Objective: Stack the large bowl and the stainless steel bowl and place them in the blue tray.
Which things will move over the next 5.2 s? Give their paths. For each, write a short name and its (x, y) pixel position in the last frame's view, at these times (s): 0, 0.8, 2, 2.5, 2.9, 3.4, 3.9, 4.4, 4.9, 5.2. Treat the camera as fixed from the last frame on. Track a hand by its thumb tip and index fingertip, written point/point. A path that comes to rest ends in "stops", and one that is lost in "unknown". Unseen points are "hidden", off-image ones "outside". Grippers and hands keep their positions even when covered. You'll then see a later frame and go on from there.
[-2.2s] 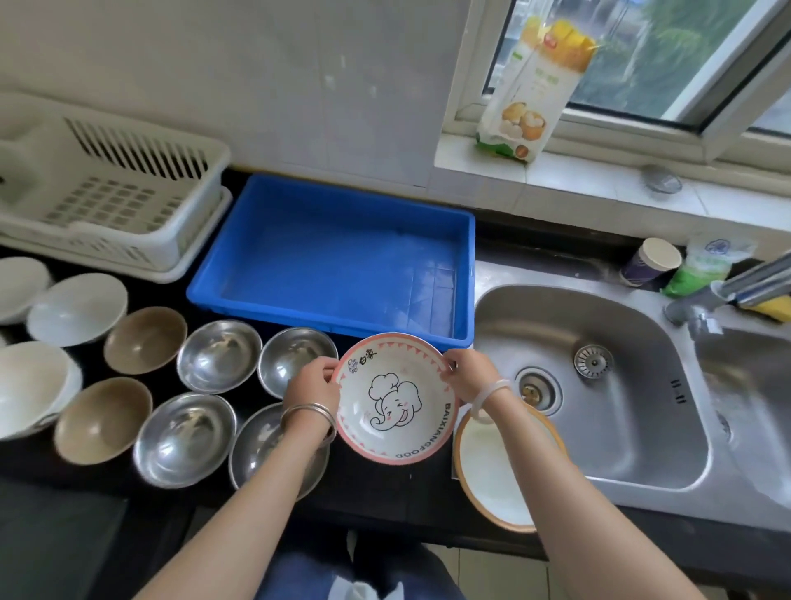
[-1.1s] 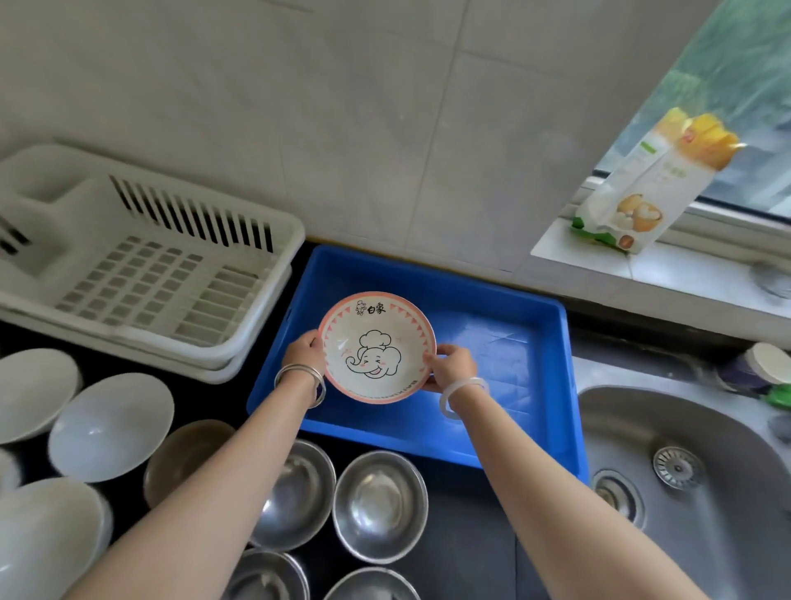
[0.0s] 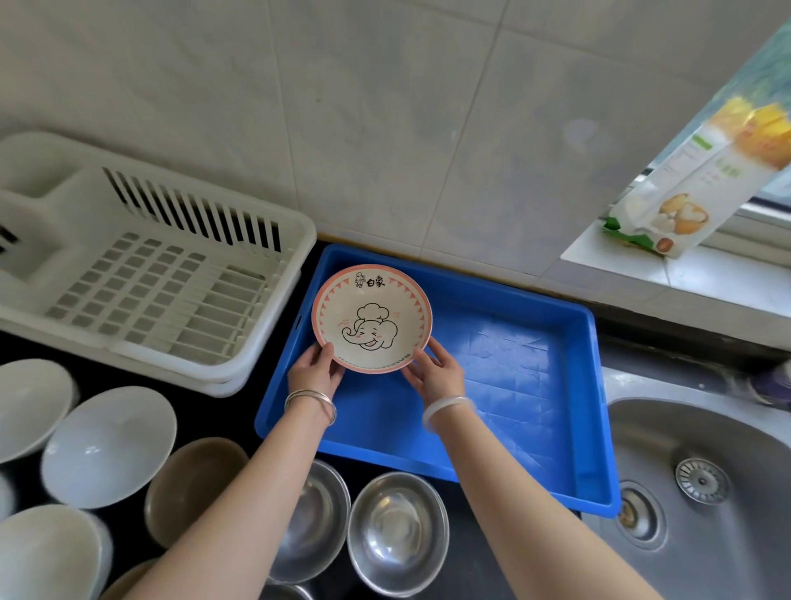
pink-rimmed elephant bowl: (372, 318) (375, 365) stops
orange-rimmed white bowl: outside outside (647, 599) (445, 368) (382, 310) stops
stainless steel bowl: (398, 534) (398, 534) (398, 534) (398, 534) (398, 534) (398, 534) (398, 534) (398, 534) (406, 540) (437, 556)
left hand: (332, 346)/(334, 336) (402, 399)/(394, 382) (591, 553)/(590, 566) (381, 366)/(385, 360) (323, 308)/(330, 302) (319, 316)/(324, 307) (327, 328)/(329, 314) (362, 575)/(357, 550) outside/(372, 599) (386, 599)/(379, 581)
right hand: (411, 346)/(419, 333) (479, 403)/(462, 396) outside/(705, 582) (503, 367)/(493, 365) (435, 310)/(428, 319) (427, 311)/(413, 319) (434, 313)/(425, 306) (463, 492)/(449, 488) (449, 540)/(436, 549) (483, 549)/(472, 563)

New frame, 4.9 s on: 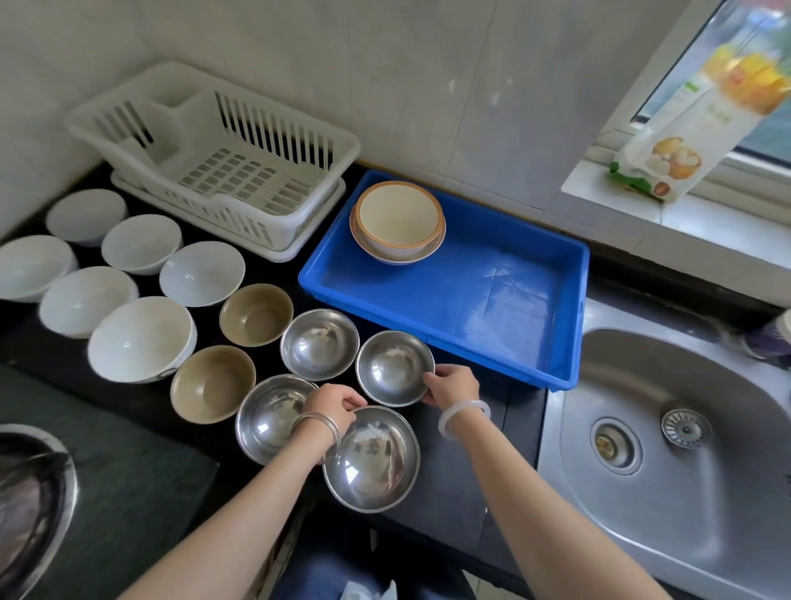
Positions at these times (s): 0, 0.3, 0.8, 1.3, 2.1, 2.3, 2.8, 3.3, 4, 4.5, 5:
stainless steel bowl: (395, 367) (414, 364) (425, 406) (419, 406) (475, 289) (476, 283) (473, 274) (477, 250) (478, 239) stops
stainless steel bowl: (371, 458) (392, 441) (392, 433) (409, 452) (463, 330) (465, 321) (463, 310) (467, 284) (470, 270) stops
left hand: (351, 414)/(365, 406) (375, 404)/(372, 396) (378, 390)/(383, 378) (382, 399)/(384, 385) (441, 275)/(443, 271) (444, 273)/(445, 270) (441, 271)/(443, 274) (451, 259)/(453, 259) (452, 250)/(452, 253) (410, 282)/(412, 278) (273, 416)/(266, 393)
right hand: (430, 383)/(418, 384) (452, 380)/(441, 381) (460, 406)/(457, 408) (449, 406)/(454, 400) (503, 293)/(506, 295) (502, 286)/(506, 287) (497, 280)/(500, 281) (502, 261)/(500, 265) (505, 250)/(501, 249) (482, 281)/(467, 279) (349, 351)/(360, 335)

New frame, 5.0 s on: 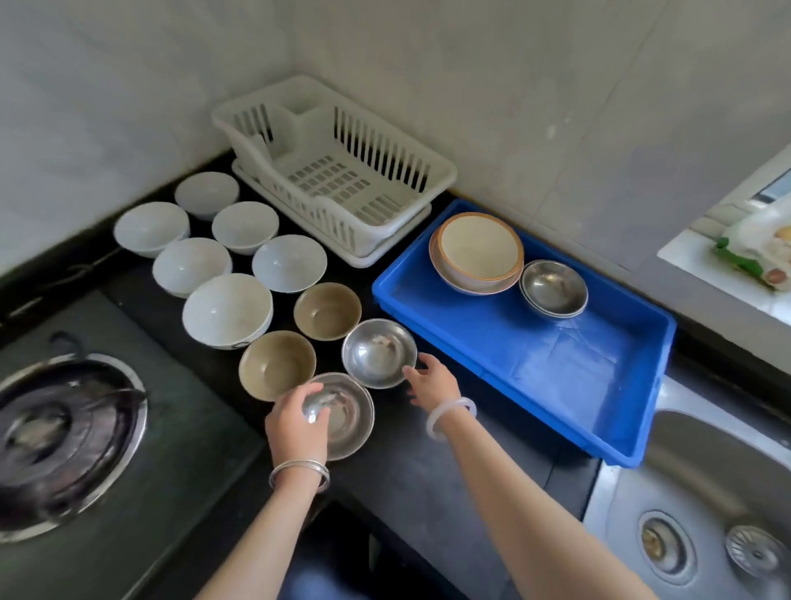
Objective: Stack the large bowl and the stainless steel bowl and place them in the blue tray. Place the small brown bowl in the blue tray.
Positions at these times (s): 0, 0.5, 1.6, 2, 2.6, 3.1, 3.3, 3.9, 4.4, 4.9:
stainless steel bowl: (379, 353) (384, 355) (385, 389) (490, 334) (591, 350) (606, 341) (614, 334) (619, 324) stops
stainless steel bowl: (336, 416) (341, 417) (382, 436) (476, 380) (567, 387) (582, 377) (589, 370) (596, 358) hidden hidden
left hand: (325, 411)/(323, 387) (304, 434)/(301, 415) (349, 384)/(358, 370) (457, 317)/(460, 314) (560, 341)/(562, 335) (578, 339)/(577, 332) (583, 337)/(588, 330) (592, 334)/(590, 325) (581, 336)/(574, 330) (381, 341)/(384, 330)
right hand: (405, 367)/(417, 353) (416, 368)/(409, 357) (416, 395)/(418, 381) (517, 357)/(516, 346) (603, 385)/(603, 370) (614, 376)/(609, 365) (618, 369)/(614, 357) (623, 356)/(620, 344) (629, 362)/(625, 361) (443, 342)/(429, 340)

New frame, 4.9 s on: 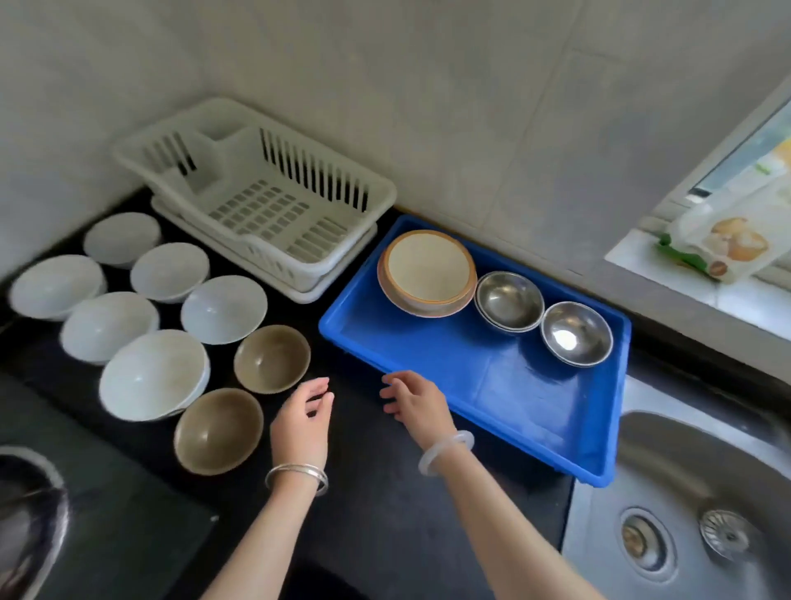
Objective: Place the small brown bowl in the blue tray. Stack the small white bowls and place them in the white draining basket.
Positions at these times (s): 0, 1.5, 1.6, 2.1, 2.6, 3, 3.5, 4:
small brown bowl: (272, 359) (229, 429) (240, 416) (457, 349) (550, 390) (548, 393) (546, 384) (546, 384)
small brown bowl: (219, 430) (248, 467) (260, 454) (453, 389) (533, 424) (530, 426) hidden hidden
left hand: (327, 393)/(329, 379) (189, 455)/(192, 439) (197, 438)/(201, 420) (419, 344)/(428, 335) (520, 387)/(522, 378) (522, 396)/(518, 382) (477, 364)/(477, 355) (198, 400)/(189, 383)
right hand: (395, 382)/(380, 382) (259, 412)/(257, 398) (271, 403)/(270, 386) (491, 369)/(484, 356) (593, 404)/(580, 390) (578, 401)/(579, 386) (552, 385)/(545, 372) (281, 363)/(279, 356)

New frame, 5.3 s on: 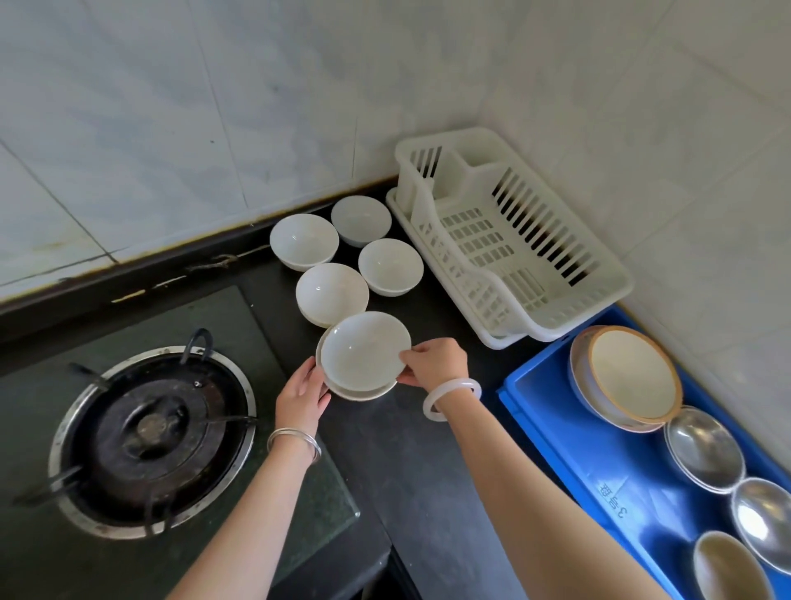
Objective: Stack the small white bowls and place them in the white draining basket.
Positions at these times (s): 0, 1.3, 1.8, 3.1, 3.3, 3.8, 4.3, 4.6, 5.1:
small white bowl: (366, 351) (450, 265) (508, 207) (493, 205) stops
white bowl with black markings: (355, 392) (443, 311) (501, 241) (490, 229) stops
small white bowl: (391, 266) (391, 266) (391, 266) (391, 266) (391, 266) (391, 266) (397, 263) (356, 264) (334, 290)
small white bowl: (331, 293) (331, 293) (331, 293) (331, 293) (331, 293) (331, 293) (332, 299) (329, 304) (335, 327)
left hand: (323, 366)/(317, 356) (410, 266)/(413, 245) (481, 202)/(482, 195) (463, 196)/(467, 204) (464, 189)/(466, 191) (338, 291)/(333, 274) (309, 312)/(301, 289) (297, 296)/(300, 285) (306, 302)/(299, 289)
right hand: (403, 355)/(399, 357) (485, 287)/(484, 274) (532, 226)/(530, 226) (530, 210)/(525, 211) (526, 201)/(514, 201) (420, 280)/(422, 280) (420, 282)/(412, 267) (390, 272)/(382, 266) (371, 286)/(369, 292)

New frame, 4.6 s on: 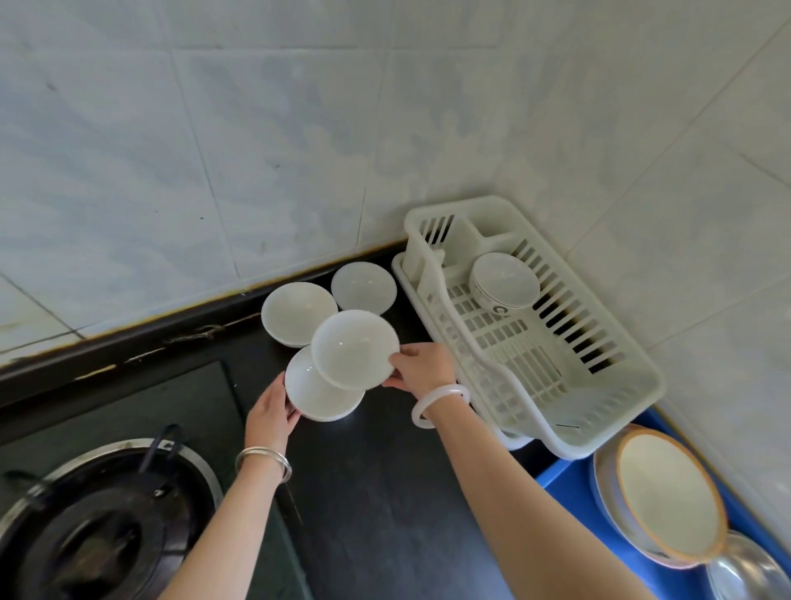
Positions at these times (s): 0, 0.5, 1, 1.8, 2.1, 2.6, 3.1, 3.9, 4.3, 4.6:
small white bowl: (355, 349) (328, 375) (334, 377) (561, 322) (573, 350) (567, 356) stops
small white bowl: (321, 388) (327, 415) (333, 415) (550, 360) (562, 383) (558, 388) (561, 387) (548, 383) stops
left hand: (285, 383)/(290, 369) (295, 390)/(289, 371) (301, 390)/(298, 370) (524, 319)/(526, 305) (539, 350)/(542, 339) (537, 356)/(538, 341) (542, 349)/(543, 344) (303, 340)/(278, 316) (286, 342)/(269, 320) (284, 340)/(268, 317)
right hand: (392, 362)/(384, 357) (370, 376)/(367, 380) (362, 377)/(358, 361) (602, 300)/(584, 326) (606, 321)/(591, 344) (589, 334)/(586, 350) (608, 347)/(598, 359) (393, 317)/(397, 314) (380, 314)/(380, 315) (391, 300)/(387, 292)

